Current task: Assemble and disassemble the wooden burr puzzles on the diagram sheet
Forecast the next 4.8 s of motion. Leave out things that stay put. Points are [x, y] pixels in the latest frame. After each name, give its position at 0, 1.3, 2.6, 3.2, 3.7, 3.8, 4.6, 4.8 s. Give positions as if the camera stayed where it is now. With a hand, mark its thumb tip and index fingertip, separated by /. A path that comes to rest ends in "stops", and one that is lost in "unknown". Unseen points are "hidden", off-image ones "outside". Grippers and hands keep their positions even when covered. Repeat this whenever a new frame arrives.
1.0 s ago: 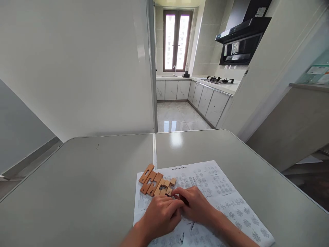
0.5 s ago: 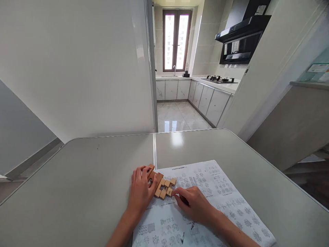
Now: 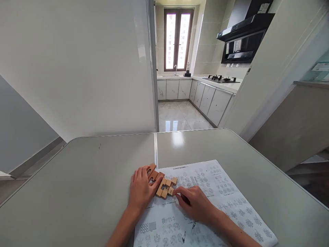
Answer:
dark C-notched wooden slat: [159, 178] [158, 178] [155, 175] [153, 171] [152, 170] [154, 174] [153, 171] hidden
left hand: [161, 175]/[152, 169] [159, 177]/[152, 167] [156, 175]/[155, 169] [155, 174]/[153, 169] [153, 173]/[152, 169] stops

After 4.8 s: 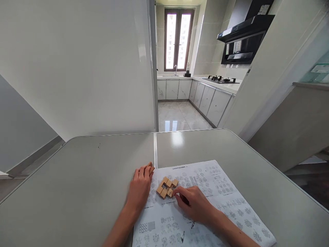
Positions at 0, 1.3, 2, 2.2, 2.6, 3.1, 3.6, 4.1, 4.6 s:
dark wooden slat with oval slot: [150, 165] [173, 188] [179, 181] [177, 179] [176, 177] [176, 176] [178, 174] [180, 183] [182, 172]
dark notched wooden slat: hidden [167, 182] [154, 175] [156, 176] [155, 177] [157, 175] [161, 178] [164, 178] [164, 177]
dark C-notched wooden slat: hidden hidden [161, 175] [160, 176] [164, 183] [163, 185] [171, 185] [172, 189] [181, 180]
left hand: [151, 173]/[150, 168] [175, 187]/[175, 189] [162, 172]/[162, 179] [158, 170]/[161, 184] [165, 174]/[165, 177] [165, 174]/[167, 174] [172, 179]/[171, 178] [169, 178]/[173, 181] [164, 173]/[172, 184]
right hand: [178, 196]/[174, 199] [178, 189]/[179, 192] [187, 173]/[187, 182] [186, 174]/[185, 182] [185, 175]/[184, 181] [185, 176]/[184, 182] [188, 174]/[188, 182] [188, 179]/[184, 185] [192, 171]/[191, 178]

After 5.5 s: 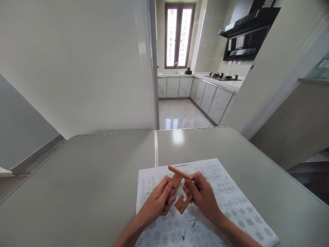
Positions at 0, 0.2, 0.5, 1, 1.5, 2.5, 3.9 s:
dark wooden slat with oval slot: [180, 173] [180, 174] [181, 175] [179, 177] [176, 179] [174, 180] [162, 171]
dark notched wooden slat: [175, 182] [175, 182] [176, 182] [175, 183] [176, 179] [175, 179] [163, 172]
dark C-notched wooden slat: [184, 201] [183, 202] [185, 203] [187, 206] [184, 208] [182, 210] [178, 177]
left hand: [174, 181]/[174, 190] [174, 182]/[175, 190] [175, 182]/[175, 191] [175, 182]/[176, 190] [173, 180]/[175, 191] [173, 180]/[173, 190] [163, 172]/[166, 181]
right hand: [186, 178]/[190, 185] [186, 182]/[187, 185] [188, 184]/[188, 188] [187, 186]/[187, 190] [186, 186]/[185, 190] [182, 188]/[181, 192] [186, 182]/[182, 176]

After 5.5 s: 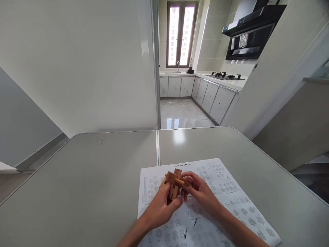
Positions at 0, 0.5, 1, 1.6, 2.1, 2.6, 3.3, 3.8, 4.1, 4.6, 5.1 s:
dark wooden slat with oval slot: [180, 183] [186, 175] [175, 178] [199, 160] [202, 160] [204, 158] stops
dark notched wooden slat: [176, 183] [180, 176] [178, 177] [198, 160] [202, 160] [203, 157] stops
dark C-notched wooden slat: [171, 180] [177, 169] [184, 175] [197, 157] [201, 158] stops
light notched wooden block: hidden hidden hidden hidden hidden hidden [168, 184] [165, 188] [163, 182] [164, 168] [169, 167]
light notched wooden block with mark: [175, 186] [175, 186] [175, 186] [175, 186] [175, 186] [175, 186] [180, 186] [182, 184] [187, 174] [194, 167] [189, 168]
left hand: [182, 198]/[181, 195] [176, 185]/[177, 196] [172, 180]/[174, 193] [174, 186]/[171, 178] [173, 190]/[169, 175] [177, 195]/[172, 174] [174, 205]/[173, 174] [170, 202]/[168, 181] [168, 187]/[168, 179] [164, 170]/[166, 168] [168, 172]/[170, 169]
right hand: [183, 183]/[180, 179] [187, 179]/[185, 178] [184, 184]/[178, 184] [200, 165]/[199, 163] [204, 165]/[205, 162] [204, 164]/[206, 161] [181, 189]/[180, 176] [180, 194]/[179, 178] [183, 183]/[184, 168] [194, 166]/[189, 173] [188, 174]/[184, 173]

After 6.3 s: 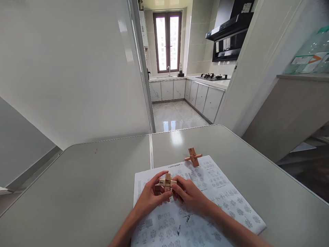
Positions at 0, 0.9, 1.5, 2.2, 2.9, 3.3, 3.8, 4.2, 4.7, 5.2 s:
light notched wooden block: [168, 183] [171, 188] [157, 173] [160, 174] [167, 182] [167, 183] [168, 186] [173, 173] [185, 164] [186, 166]
light notched wooden block: [165, 187] [165, 187] [165, 187] [172, 178] [171, 180] [170, 184] [172, 187] [173, 173] [186, 164] [186, 166]
light notched wooden block with mark: [169, 183] [169, 185] [158, 174] [161, 176] [167, 184] [169, 185] [170, 187] [172, 174] [185, 165] [186, 166]
left hand: [173, 193]/[169, 172] [171, 190]/[171, 180] [165, 179]/[156, 169] [169, 183]/[160, 169] [175, 196]/[167, 175] [175, 196]/[169, 175] [175, 196]/[171, 176] [166, 182]/[162, 168] [163, 178]/[162, 176] [165, 180]/[166, 183]
right hand: [173, 184]/[173, 192] [174, 178]/[180, 196] [173, 186]/[173, 178] [172, 182]/[172, 173] [174, 183]/[169, 176] [174, 181]/[168, 174] [174, 178]/[173, 187] [179, 170]/[178, 182] [183, 167]/[180, 171] [173, 177]/[175, 182]

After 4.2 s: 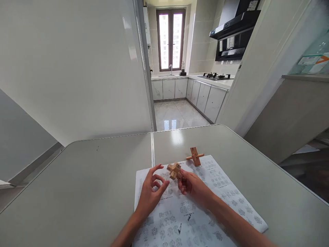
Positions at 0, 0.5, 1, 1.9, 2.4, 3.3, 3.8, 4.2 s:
light notched wooden block: [174, 171] [186, 163] stops
light notched wooden block: [175, 172] [187, 163] stops
light notched wooden block with mark: [174, 172] [187, 163] stops
left hand: [168, 180]/[163, 166] [165, 176]/[163, 174] [167, 178]/[167, 181] stops
right hand: [181, 168]/[179, 180] [184, 165]/[182, 170] [175, 176]/[176, 180] [175, 176]/[176, 181] [176, 176]/[176, 181] [175, 176]/[176, 181] [177, 173]/[181, 182] [200, 156]/[201, 169]

